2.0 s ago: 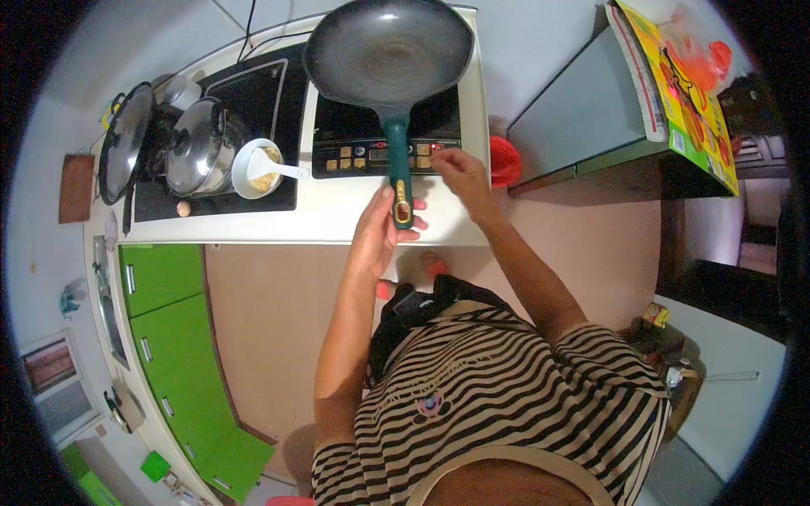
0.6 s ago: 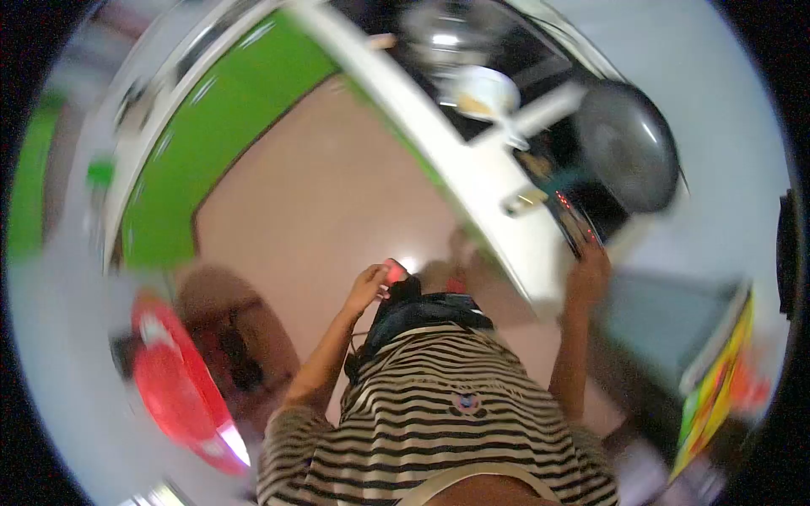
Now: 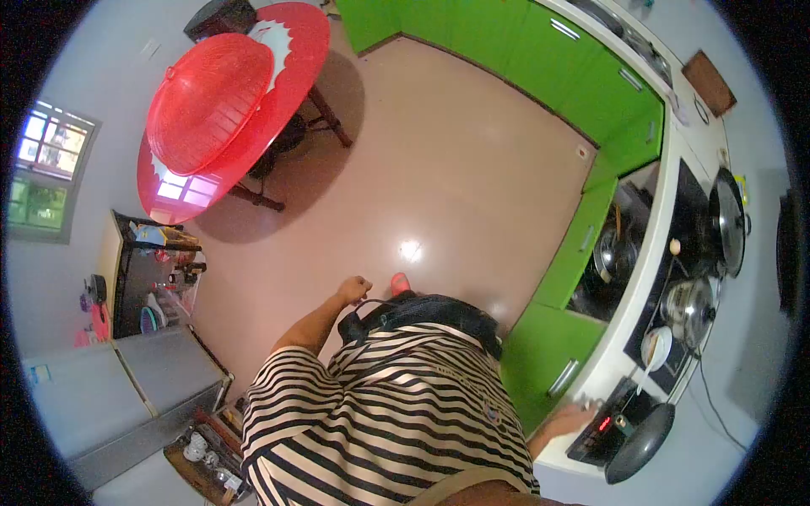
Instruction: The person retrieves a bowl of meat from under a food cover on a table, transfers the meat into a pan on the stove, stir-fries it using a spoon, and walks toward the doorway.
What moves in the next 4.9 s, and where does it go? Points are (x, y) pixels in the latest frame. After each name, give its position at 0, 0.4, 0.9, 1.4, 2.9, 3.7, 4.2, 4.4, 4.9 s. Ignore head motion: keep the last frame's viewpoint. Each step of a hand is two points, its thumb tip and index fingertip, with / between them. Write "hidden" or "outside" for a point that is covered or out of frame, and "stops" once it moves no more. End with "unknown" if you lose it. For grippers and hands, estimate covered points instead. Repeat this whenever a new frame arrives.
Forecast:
red mesh food cover: (209, 104) (209, 104) (209, 104) (218, 104) (112, 170) (198, 112) (211, 111) (217, 89) hidden
stainless steel bowl: hidden hidden hidden hidden (242, 72) (288, 39) (362, 31) (411, 49) (551, 263)
pile of brown meat pieces: hidden hidden hidden hidden (242, 73) (288, 39) (361, 32) (411, 50) (552, 262)
left hand: (371, 283)/(367, 288) (311, 217)/(316, 221) (217, 136)/(224, 138) (167, 72)/(157, 79) (97, 186)/(105, 188) (132, 92)/(138, 95) (162, 73)/(160, 80) (207, 35)/(201, 30) (515, 229)/(511, 239)
right hand: (581, 402)/(591, 402) (519, 317)/(524, 330) (465, 123)/(474, 130) (359, 81)/(359, 80) (254, 70)/(256, 71) (303, 39)/(303, 38) (376, 41)/(379, 38) (422, 67)/(425, 66) (548, 314)/(557, 301)

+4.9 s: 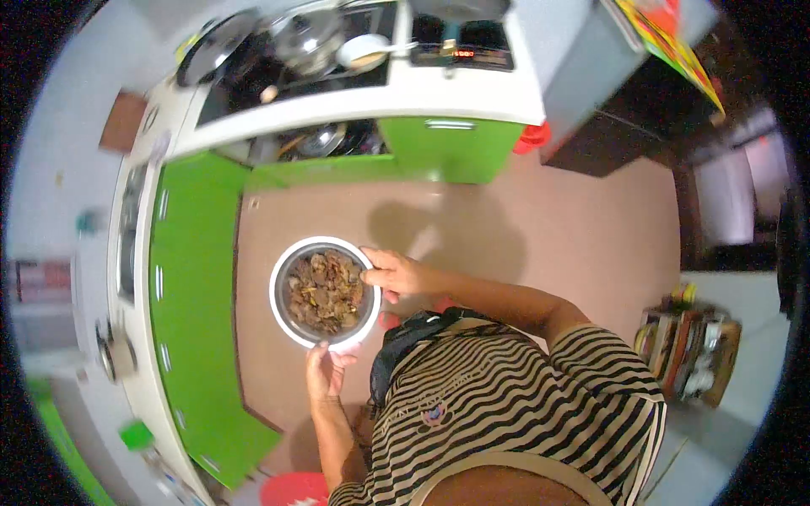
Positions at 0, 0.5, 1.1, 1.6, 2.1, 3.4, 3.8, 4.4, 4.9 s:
stainless steel bowl: (325, 293) (307, 164) (307, 124) (313, 114) (323, 59) outside outside stops
white plastic spoon: (377, 49) (377, 49) (357, 44) (355, 18) outside outside outside outside outside
pile of brown meat pieces: (324, 293) (308, 163) (310, 123) (316, 113) (325, 59) outside outside stops
left hand: (321, 340)/(334, 324) (299, 204)/(311, 198) (324, 142)/(313, 148) (334, 130)/(322, 135) (334, 74)/(327, 79) outside outside outside outside
right hand: (364, 277)/(350, 268) (413, 103)/(407, 93) (373, 58)/(354, 52) (379, 28)/(368, 22) (403, 3)/outside outside outside outside (501, 7)/outside

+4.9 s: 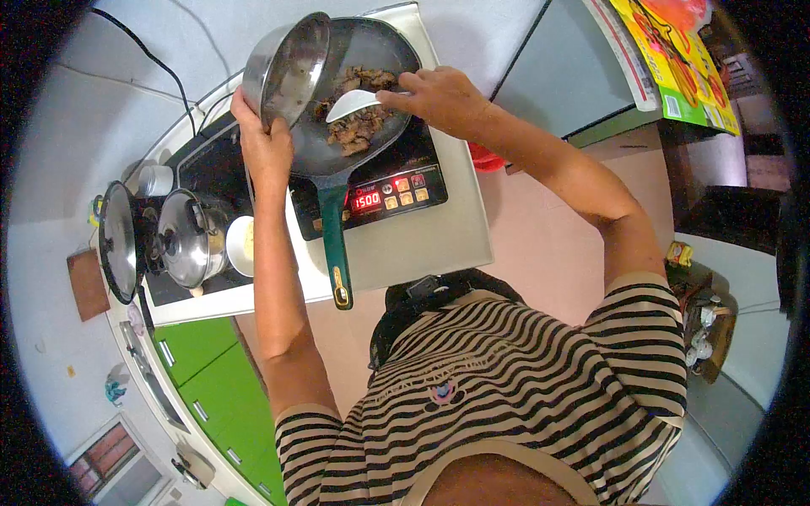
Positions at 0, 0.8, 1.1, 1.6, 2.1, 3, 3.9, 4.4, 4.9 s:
stainless steel bowl: (287, 70) (252, 123) (240, 161) (243, 158) (236, 162) (234, 187) (216, 158) (221, 146) (219, 150)
white plastic spoon: (354, 104) (352, 110) (324, 82) (314, 116) (328, 131) (356, 60) (334, 85) (327, 114) (318, 117)
pile of brown meat pieces: (361, 114) (341, 114) (328, 106) (330, 111) (329, 105) (341, 103) (326, 114) (327, 101) (325, 100)
left hand: (277, 121)/(243, 91) (271, 159)/(249, 144) (256, 193)/(261, 177) (254, 191)/(262, 176) (245, 197)/(257, 183) (242, 225)/(258, 204) (216, 180)/(235, 163) (217, 158)/(232, 146) (231, 180)/(251, 172)
right hand: (410, 100)/(372, 96) (394, 97)/(379, 97) (369, 79)/(356, 77) (348, 110)/(345, 107) (379, 128)/(365, 123) (380, 63)/(371, 57) (371, 95)/(365, 85) (366, 115)/(361, 108) (359, 119)/(346, 112)

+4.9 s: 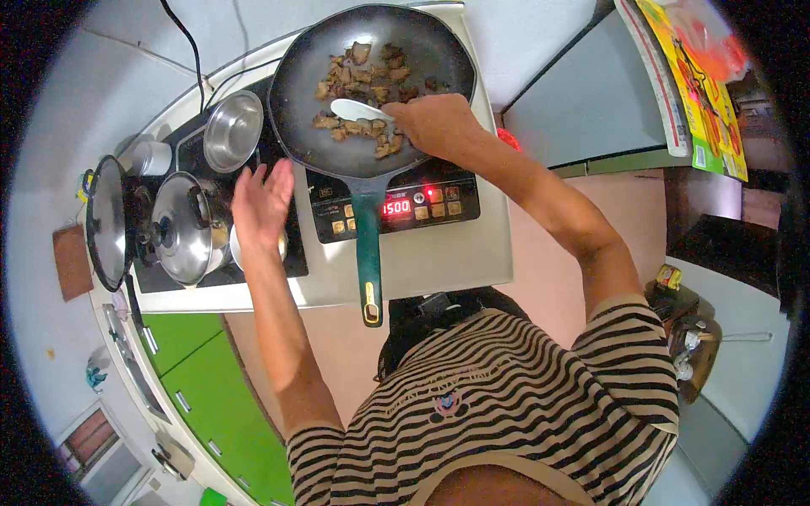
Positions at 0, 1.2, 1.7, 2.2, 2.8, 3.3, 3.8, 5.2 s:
white plastic spoon: (358, 111) (365, 67) (461, 107) (352, 73) (378, 57) (380, 66) (339, 99) (407, 69)
pile of brown meat pieces: (370, 94) (379, 112) (388, 108) (361, 106) (375, 99) (376, 101) (364, 110) (373, 112)
left hand: (246, 169)/(267, 162) (373, 282)/(382, 271) (371, 276)/(376, 254) stops
right hand: (406, 121)/(391, 111) (402, 88)/(400, 76) (500, 89)/(486, 89) (397, 68)/(381, 63) (422, 71)/(407, 64) (437, 72)/(413, 63) (375, 93)/(371, 94) (447, 64)/(448, 58)

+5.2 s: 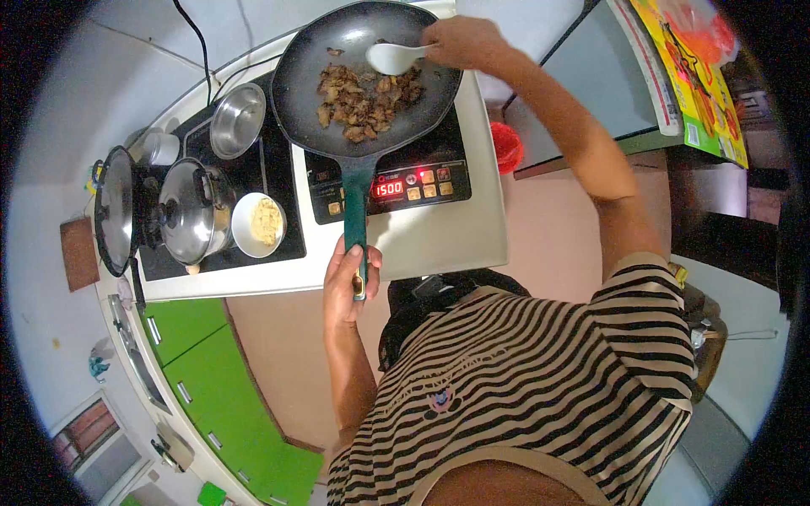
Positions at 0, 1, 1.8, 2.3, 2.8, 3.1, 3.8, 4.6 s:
white plastic spoon: (396, 57) (342, 102) (349, 72) (367, 100) (396, 67) (406, 66) (406, 60) (432, 41)
pile of brown meat pieces: (364, 96) (336, 85) (351, 90) (354, 86) (361, 91) stops
left hand: (356, 245)/(364, 221) (358, 244)/(365, 222) (353, 245)/(362, 228) (329, 240)/(357, 226) (364, 220)/(360, 200) (362, 215)/(363, 192) (362, 225)/(359, 190) (360, 247)/(356, 228)
right hand: (433, 50)/(434, 46) (367, 91)/(372, 88) (366, 66)/(374, 64) (385, 86)/(390, 82) (422, 65)/(423, 60) (434, 68)/(434, 62) (435, 62)/(435, 52) (458, 33)/(461, 33)

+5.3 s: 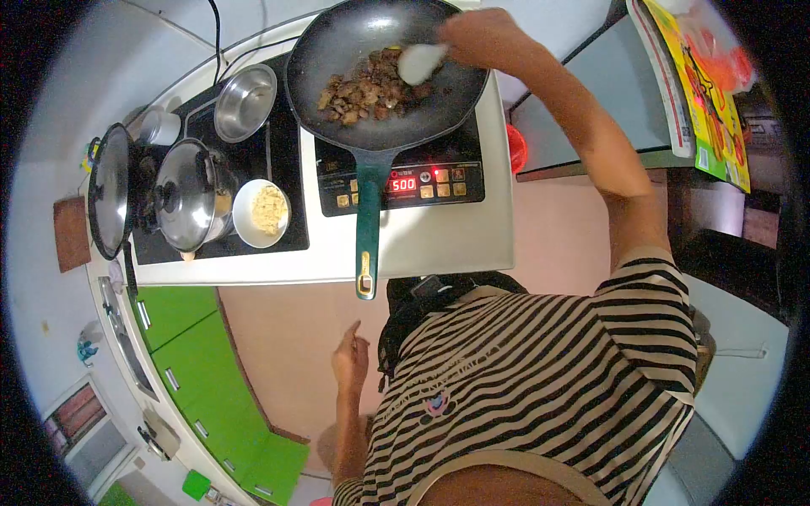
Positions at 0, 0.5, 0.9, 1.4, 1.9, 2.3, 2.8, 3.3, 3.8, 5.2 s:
white plastic spoon: (421, 62) (346, 82) (371, 59) (441, 89) (393, 86) (362, 89) (445, 75) (373, 51) (416, 95) (348, 69)
pile of brown meat pieces: (375, 89) (367, 86) (381, 81) (390, 79) (372, 83) (378, 88) (390, 88) (377, 84) (382, 80) (383, 89)
left hand: (359, 339)/(356, 322) (395, 393)/(371, 368) (387, 390)/(366, 375) (405, 392)/(383, 370) (371, 371)/(333, 340) (337, 254)/(337, 231) (369, 236)/(380, 225) stops
right hand: (448, 44)/(453, 37) (383, 68)/(383, 65) (398, 56)/(400, 53) (454, 70)/(456, 68) (404, 68)/(411, 65) (378, 82)/(377, 78) (473, 64)/(467, 59) (400, 50)/(399, 47) (436, 76)/(439, 76) (367, 65)/(368, 61)

